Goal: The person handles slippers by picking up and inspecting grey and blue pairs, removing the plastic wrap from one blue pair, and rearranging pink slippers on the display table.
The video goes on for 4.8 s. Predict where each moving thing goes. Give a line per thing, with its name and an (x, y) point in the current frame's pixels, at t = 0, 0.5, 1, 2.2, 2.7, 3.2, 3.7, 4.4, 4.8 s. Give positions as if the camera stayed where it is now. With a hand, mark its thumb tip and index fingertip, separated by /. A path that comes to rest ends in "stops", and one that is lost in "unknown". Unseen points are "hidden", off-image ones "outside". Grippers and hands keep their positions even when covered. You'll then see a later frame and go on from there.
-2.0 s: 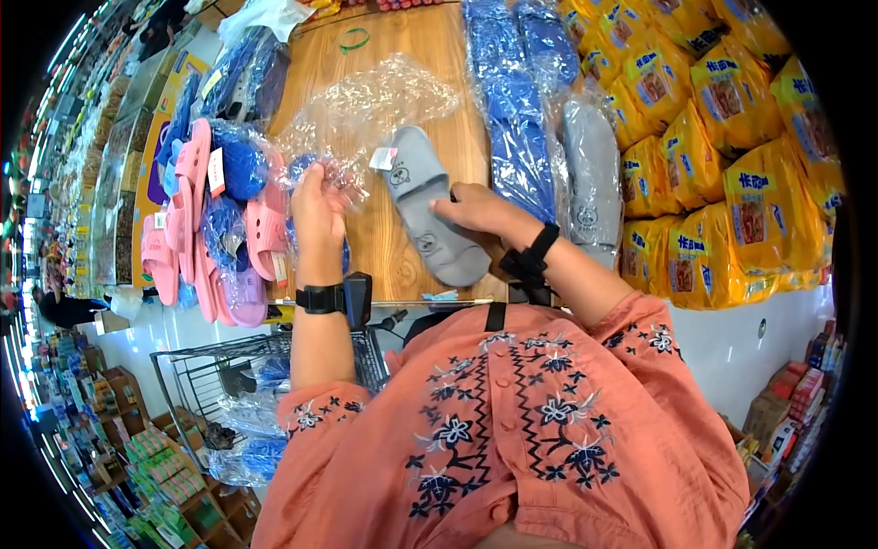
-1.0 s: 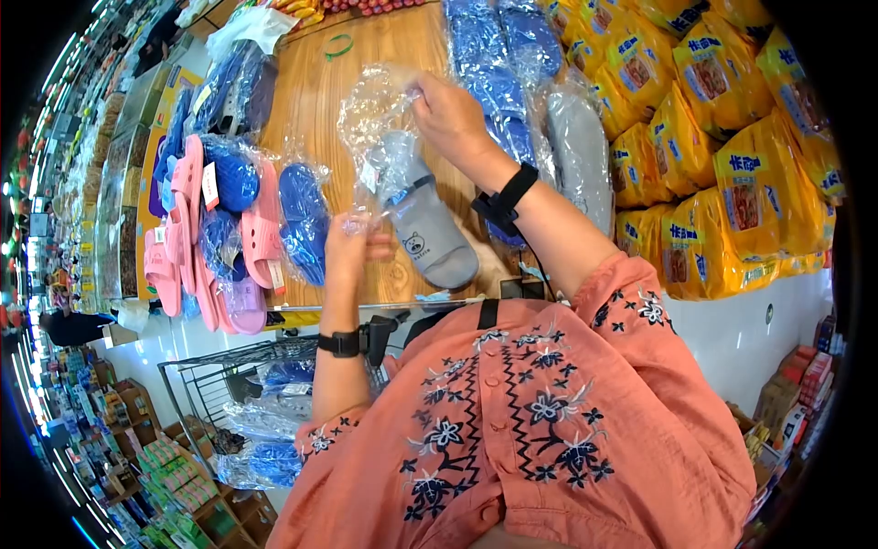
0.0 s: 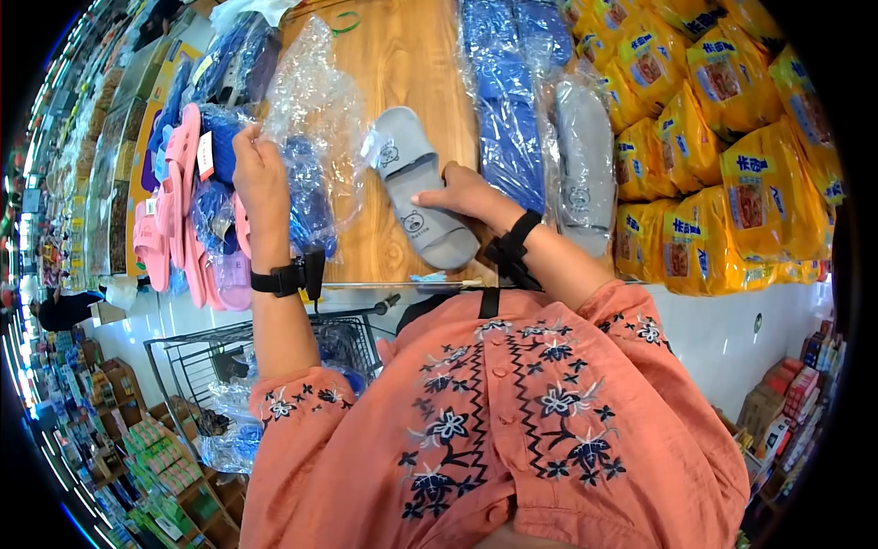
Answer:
grey slipper pair with bear print: (420, 189) (412, 196) (468, 127) (451, 174) (440, 182) (446, 163) (452, 141) (449, 155) (435, 174)
clear plastic bag: (316, 121) (322, 142) (351, 149) (333, 55) (346, 46) (381, 29) (414, 10) (381, 89) (392, 84)
left hand: (261, 140)/(258, 129) (271, 155)/(266, 146) (310, 152)/(298, 139) (366, 130)/(362, 98) (390, 116)/(387, 91) (396, 120)/(410, 99) (405, 138)/(388, 83) (416, 224)/(415, 222) (382, 129)/(375, 122)
right hand: (416, 201)/(442, 183) (412, 195)/(425, 199) (486, 128)/(475, 114) (467, 180)/(461, 170) (440, 184)/(445, 170) (448, 164)/(447, 160) (459, 143)/(450, 143) (451, 140)/(444, 148) (428, 175)/(435, 159)

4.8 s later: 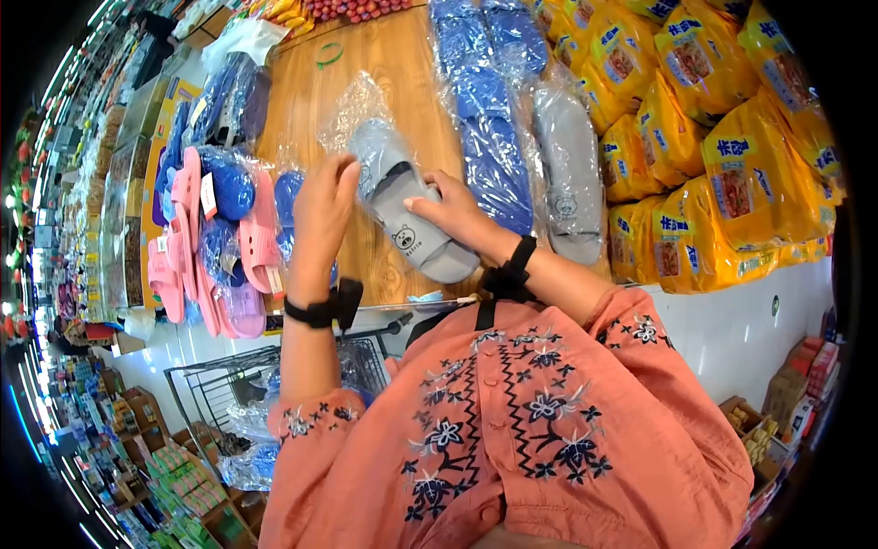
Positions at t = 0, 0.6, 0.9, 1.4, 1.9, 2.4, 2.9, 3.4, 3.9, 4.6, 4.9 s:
grey slipper pair with bear print: (409, 203) (412, 230) (409, 191) (392, 175) (361, 121) (371, 139) (381, 216) (429, 238) (442, 188) (485, 185) (476, 175)
clear plastic bag: (362, 121) (365, 116) (390, 113) (385, 121) (364, 169) (367, 177) (384, 233) (429, 245) (444, 195) (486, 192) (476, 182)
left hand: (357, 165)/(351, 159) (408, 175)/(398, 176) (364, 190)/(344, 178) (347, 207)/(364, 218) (281, 139)/(294, 164) (266, 168)/(280, 197) (195, 242)/(252, 246) (406, 246)/(429, 240) (441, 237)/(408, 211) (469, 228)/(440, 188) (462, 221)/(437, 173)
right hand: (409, 202)/(416, 185) (404, 211)/(422, 180) (411, 183)/(441, 156) (406, 139)/(391, 160) (419, 121)/(427, 161) (446, 128)/(454, 165) (425, 176)/(431, 208) (459, 249)/(464, 265) (534, 251)/(505, 228) (509, 194)/(497, 181) (500, 181)/(497, 173)

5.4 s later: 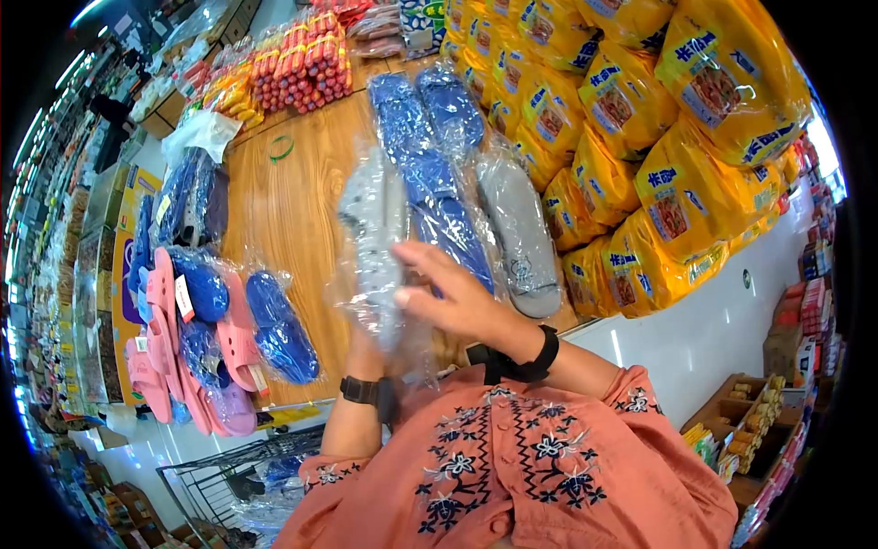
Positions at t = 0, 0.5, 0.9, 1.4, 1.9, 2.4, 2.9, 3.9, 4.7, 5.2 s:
grey slipper pair with bear print: (375, 247) (376, 160) (436, 95) (450, 95) stops
clear plastic bag: (375, 254) (377, 170) (439, 101) (452, 100) stops
wrapped blue slipper pair: (444, 220) (444, 220) (444, 220) (444, 220) (447, 238) (413, 241) (412, 245) (425, 247) (422, 245) (348, 250)
left hand: (371, 279)/(393, 263) (354, 180)/(372, 176) (421, 82)/(427, 89) (404, 120)/(403, 123) (437, 238)/(442, 250) (407, 274)/(408, 250) (402, 282)/(408, 259) (399, 260)/(413, 247) (398, 251)/(417, 243) (328, 249)/(341, 246)
right hand: (403, 299)/(396, 248) (452, 271)/(443, 251) (493, 255)/(484, 244) (499, 268)/(493, 262) (478, 279)/(480, 267) (472, 265)/(472, 249) (438, 259)/(440, 239) (452, 252)/(445, 241) (441, 259)/(441, 235) (444, 266)/(443, 257)

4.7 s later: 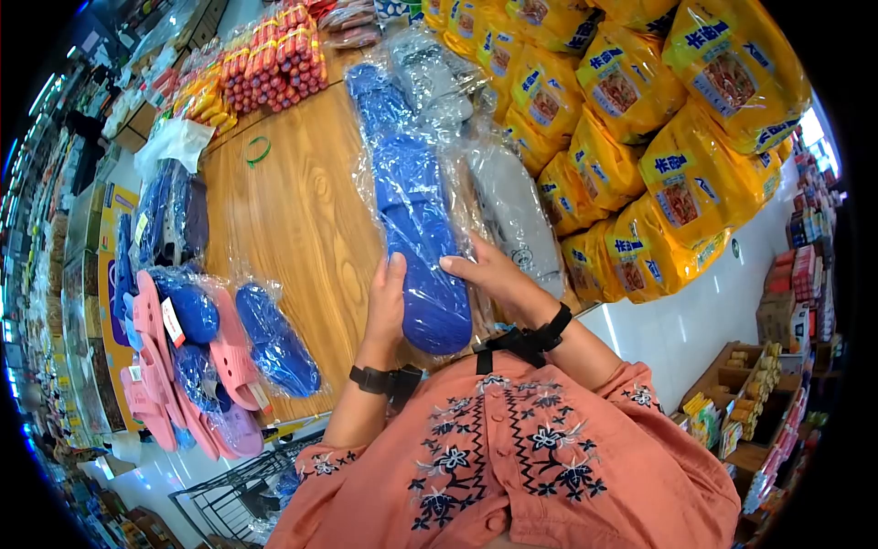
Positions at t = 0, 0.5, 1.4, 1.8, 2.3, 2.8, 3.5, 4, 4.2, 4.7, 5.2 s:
clear plastic bag: (436, 84) (436, 84) (436, 84) (436, 84) (436, 84) (436, 84) (436, 84) (430, 78) (430, 78) (434, 73) (433, 64)
wrapped blue slipper pair: (421, 244) (340, 254) (363, 233) (351, 223) (335, 216) (332, 219) (313, 175) stops
wrapped blue slipper pair: (379, 100) (379, 100) (379, 100) (379, 100) (379, 100) (379, 100) (399, 102) (373, 118) (359, 132) (347, 119) (347, 119)
wrapped blue slipper pair: hidden (449, 131) (449, 131) (449, 131) (449, 131) (449, 131) (449, 131) (449, 131) (449, 131) (449, 131) (436, 102)
left hand: (396, 253)/(414, 242) (318, 256)/(332, 250) (343, 246)/(359, 237) (330, 224)/(343, 219) (314, 209)/(329, 209) (312, 165)/(301, 169) (385, 110)/(391, 120) (364, 123)/(369, 133) (346, 140)/(327, 142) (413, 106)/(415, 117) (436, 95)/(440, 105)
right hand: (444, 259)/(440, 232) (444, 264)/(441, 254) (439, 275)/(435, 264) (439, 275)/(434, 266) (449, 270)/(442, 263) (458, 234)/(452, 228) (467, 124)/(479, 104) (439, 120)/(463, 87) (437, 125)/(463, 94) (441, 106)/(467, 88) (442, 94)/(464, 69)

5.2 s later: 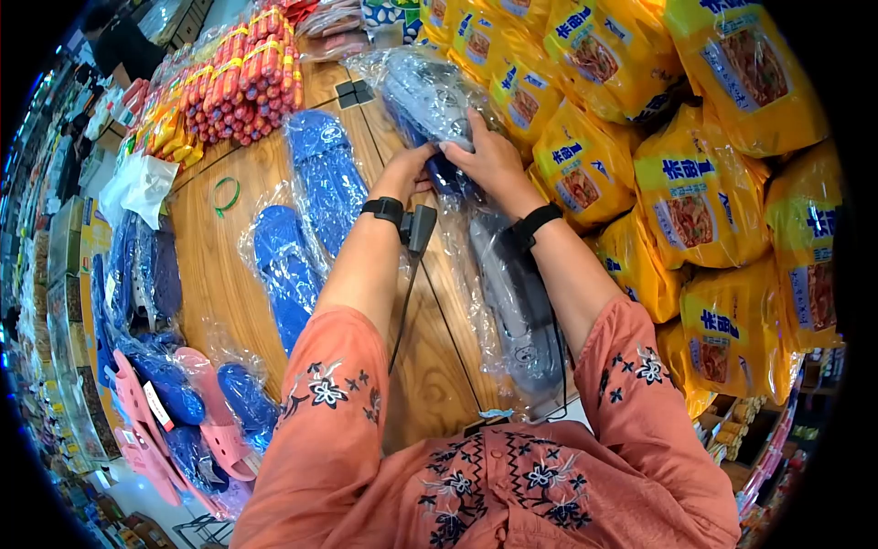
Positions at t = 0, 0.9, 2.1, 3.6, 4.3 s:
grey slipper pair with bear print: (432, 96) (441, 129) stops
clear plastic bag: (432, 96) (441, 129) (448, 128) stops
wrapped blue slipper pair: (327, 176) (327, 176) (339, 188) (367, 156) (368, 152)
wrapped blue slipper pair: (436, 162) (382, 156) (400, 153) (397, 143) (399, 138)
left hand: (435, 139)/(440, 150) (390, 162)/(361, 165) (343, 201)/(310, 202) (355, 142)/(353, 162) (347, 143)/(349, 157)
right hand: (444, 148)/(474, 110) (452, 184)/(468, 156) (430, 202)/(440, 176) (409, 241)/(417, 193) (416, 229)/(427, 202)

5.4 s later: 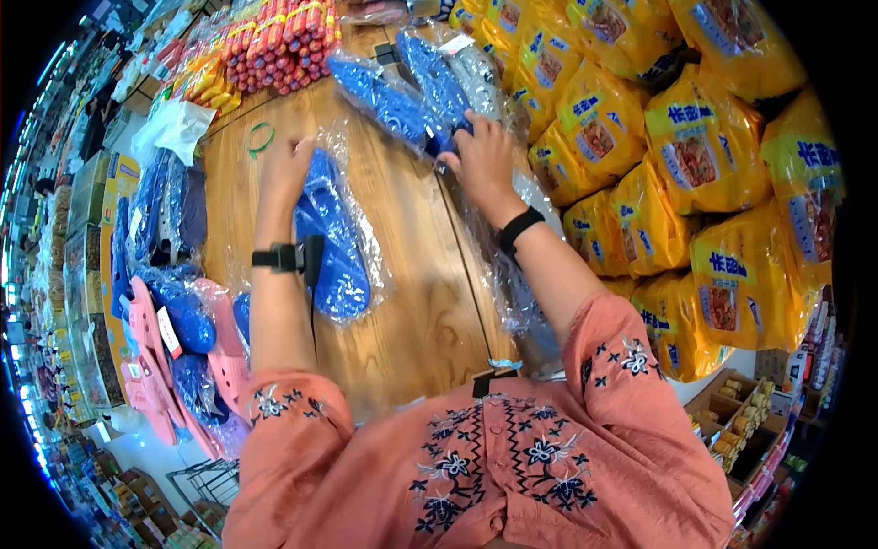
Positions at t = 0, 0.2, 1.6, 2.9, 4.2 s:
wrapped blue slipper pair: (435, 82) (435, 82) (444, 100) stops
wrapped grey slipper pair: (521, 274) (521, 274) (541, 262) (567, 288) (568, 290)
left hand: (316, 137)/(305, 140) (290, 225)/(269, 233) (431, 271)/(429, 264) (563, 310)/(550, 305) (564, 376)/(546, 370)
right hand: (446, 158)/(459, 138) (446, 154)/(458, 140) (517, 322)/(515, 309) (557, 352)/(560, 314) (570, 403)/(563, 390)

